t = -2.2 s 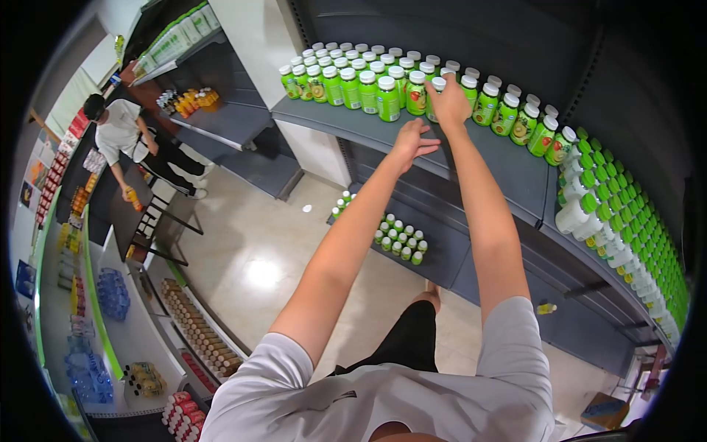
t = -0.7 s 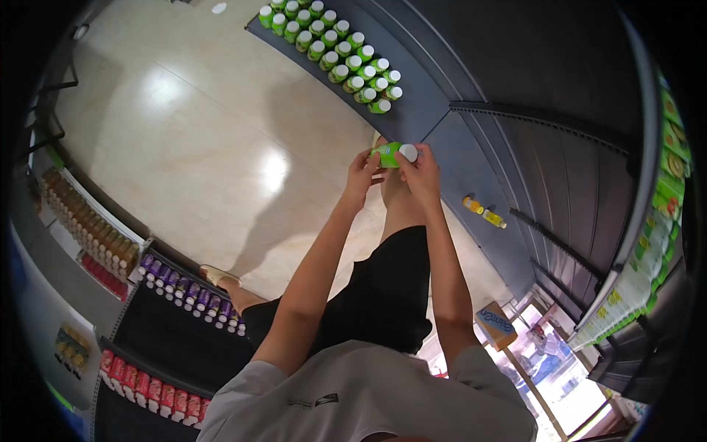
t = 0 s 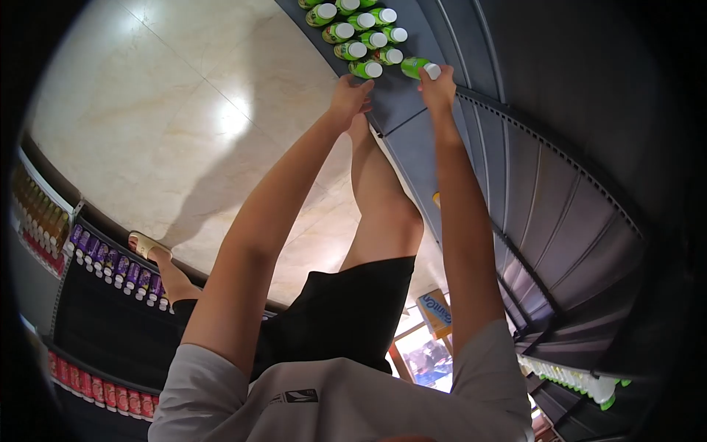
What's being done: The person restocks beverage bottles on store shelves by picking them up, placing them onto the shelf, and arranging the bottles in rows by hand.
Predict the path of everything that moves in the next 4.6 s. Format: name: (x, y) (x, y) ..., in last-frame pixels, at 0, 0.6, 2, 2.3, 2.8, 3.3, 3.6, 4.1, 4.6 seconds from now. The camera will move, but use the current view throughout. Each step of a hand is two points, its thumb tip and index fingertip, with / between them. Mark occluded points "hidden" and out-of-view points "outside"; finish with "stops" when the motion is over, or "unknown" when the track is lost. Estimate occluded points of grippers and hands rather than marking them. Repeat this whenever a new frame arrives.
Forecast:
green juice bottle with white cap: (420, 69) (403, 55) stops
green juice bottle with white cap: hidden hidden hidden hidden (231, 398) (291, 326) (440, 267) (446, 257) (355, 266)
right hand: (419, 69)/(434, 69) (396, 54)/(405, 59) unknown

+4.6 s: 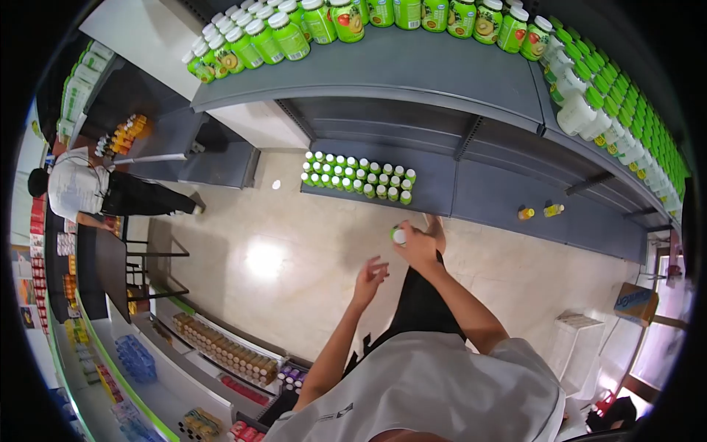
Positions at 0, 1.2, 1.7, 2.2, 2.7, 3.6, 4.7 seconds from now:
green juice bottle with white cap: (399, 235) hidden hidden (389, 253) (410, 196) (412, 196) (419, 197)
left hand: (382, 268)/(380, 258) (400, 248)/(394, 244) (382, 274)/(379, 278) (383, 256)/(387, 261) (416, 205)/(413, 200) (409, 211)/(413, 210) (341, 328)/(342, 331)
right hand: (397, 244)/(403, 230) (396, 246)/(396, 237) (388, 276)/(385, 260) (390, 261)/(390, 247) (417, 202)/(419, 194) (420, 203)/(420, 191) (455, 333)/(455, 332)

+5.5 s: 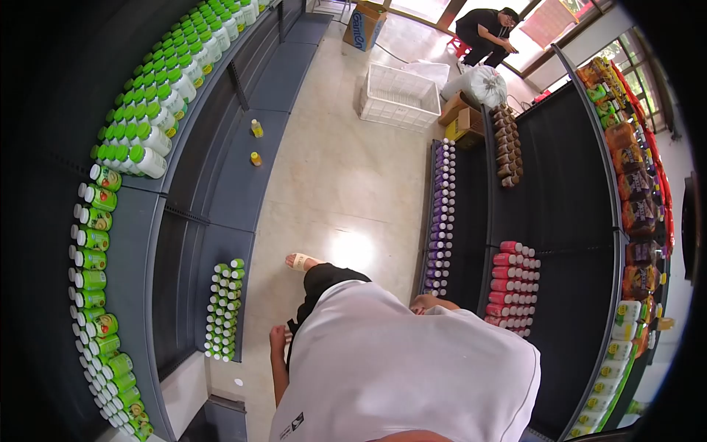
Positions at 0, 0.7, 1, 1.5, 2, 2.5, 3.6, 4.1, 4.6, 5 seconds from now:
green juice bottle with white cap: (103, 326) (103, 326) (103, 326) (103, 325) (106, 327) (115, 344) (243, 365) (257, 345) (234, 311) (225, 245)
left hand: (283, 324)/(284, 325) (185, 329)/(187, 326) (97, 327)/(80, 330) (96, 324)/(88, 328) (102, 327)/(92, 330) (111, 351)/(106, 356) (221, 377)/(222, 365) (229, 351)/(232, 345) (218, 313)/(222, 315) (220, 245)/(225, 251)
right hand: (409, 309)/(409, 310) (301, 229)/(302, 231) (239, 238)/(238, 242) (498, 125)/(540, 136) (239, 233)/(233, 230) (244, 233)/(242, 231) (207, 285)/(218, 283) (232, 317)/(243, 315) (216, 295)/(217, 294) (227, 238)/(228, 238)

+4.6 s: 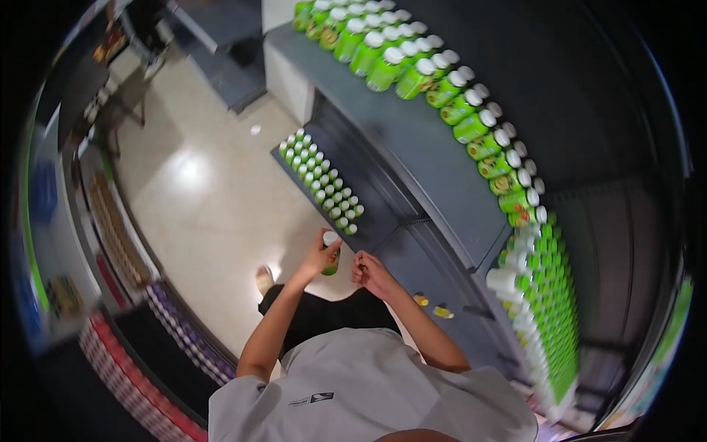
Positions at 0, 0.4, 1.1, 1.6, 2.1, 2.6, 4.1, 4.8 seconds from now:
green juice bottle with white cap: (330, 253) (384, 269) (371, 248) (358, 223) stops
green juice bottle with white cap: (526, 218) (526, 218) (526, 218) (526, 218) (526, 218) (526, 218) (364, 345) (346, 357)
left hand: (341, 239)/(335, 235) (388, 267)/(379, 263) (370, 251)/(364, 242) (365, 230)/(361, 227) (334, 288)/(333, 290) (390, 286)/(393, 282) (374, 369)/(370, 340) (355, 368)/(355, 352)
right hand: (360, 260)/(360, 263) (389, 277)/(388, 275) (372, 247)/(368, 246) (359, 222)/(358, 218) (382, 263)/(382, 262) (450, 295)/(448, 290) (360, 360)/(373, 344) (344, 372)/(354, 356)

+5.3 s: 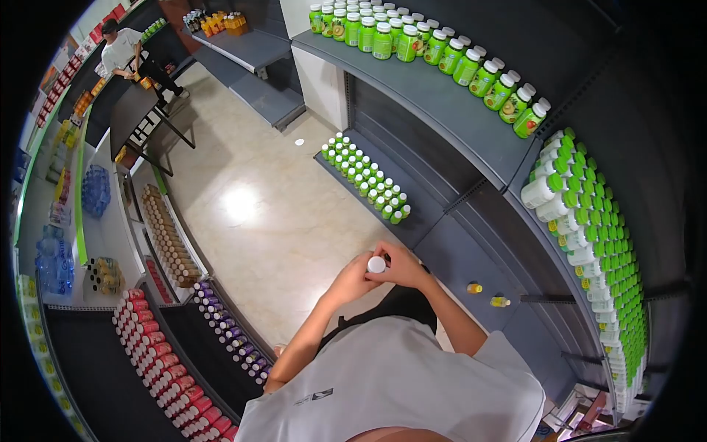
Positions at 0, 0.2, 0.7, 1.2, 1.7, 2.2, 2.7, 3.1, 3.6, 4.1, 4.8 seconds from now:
green juice bottle with white cap: (376, 265) (375, 264) (404, 233) (413, 215) (409, 204) stops
left hand: (381, 279)/(379, 259) (380, 275)/(376, 257) (401, 246)/(404, 231) (414, 228)/(414, 215) (401, 217)/(397, 213) (380, 279)/(373, 268) (403, 235)/(405, 232) (507, 133)/(509, 123) (524, 133)/(520, 119) (525, 140)/(522, 126) (525, 147)/(524, 142)
right hand: (368, 277)/(379, 260) (371, 271)/(379, 258) (407, 238)/(413, 232) (415, 216)/(421, 211) (405, 205)/(415, 201) (423, 238)/(423, 240) (418, 225)/(415, 222) (524, 116)/(528, 114) (531, 110)/(543, 103) stops

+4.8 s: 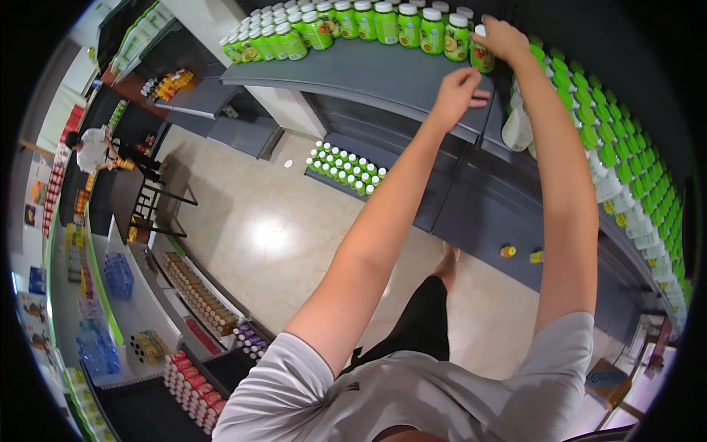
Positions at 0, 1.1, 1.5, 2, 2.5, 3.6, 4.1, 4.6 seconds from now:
green juice bottle with white cap: (482, 50) (330, 137) (350, 258) (397, 253) (408, 266) (392, 214) (400, 210) (399, 209)
left hand: (481, 78)/(481, 73) (341, 335)/(349, 335) (352, 335)/(356, 337) (404, 274)/(402, 248) (410, 284)/(410, 258) (403, 228)/(391, 215) (405, 227)/(405, 225) (357, 335)/(362, 337)
right hand: (472, 36)/(484, 24) (328, 137)/(346, 120) (341, 262)/(360, 242) (391, 258)/(408, 238) (404, 277)/(420, 260) (397, 221)/(408, 213) (405, 214)/(411, 207) (422, 227)/(426, 228)

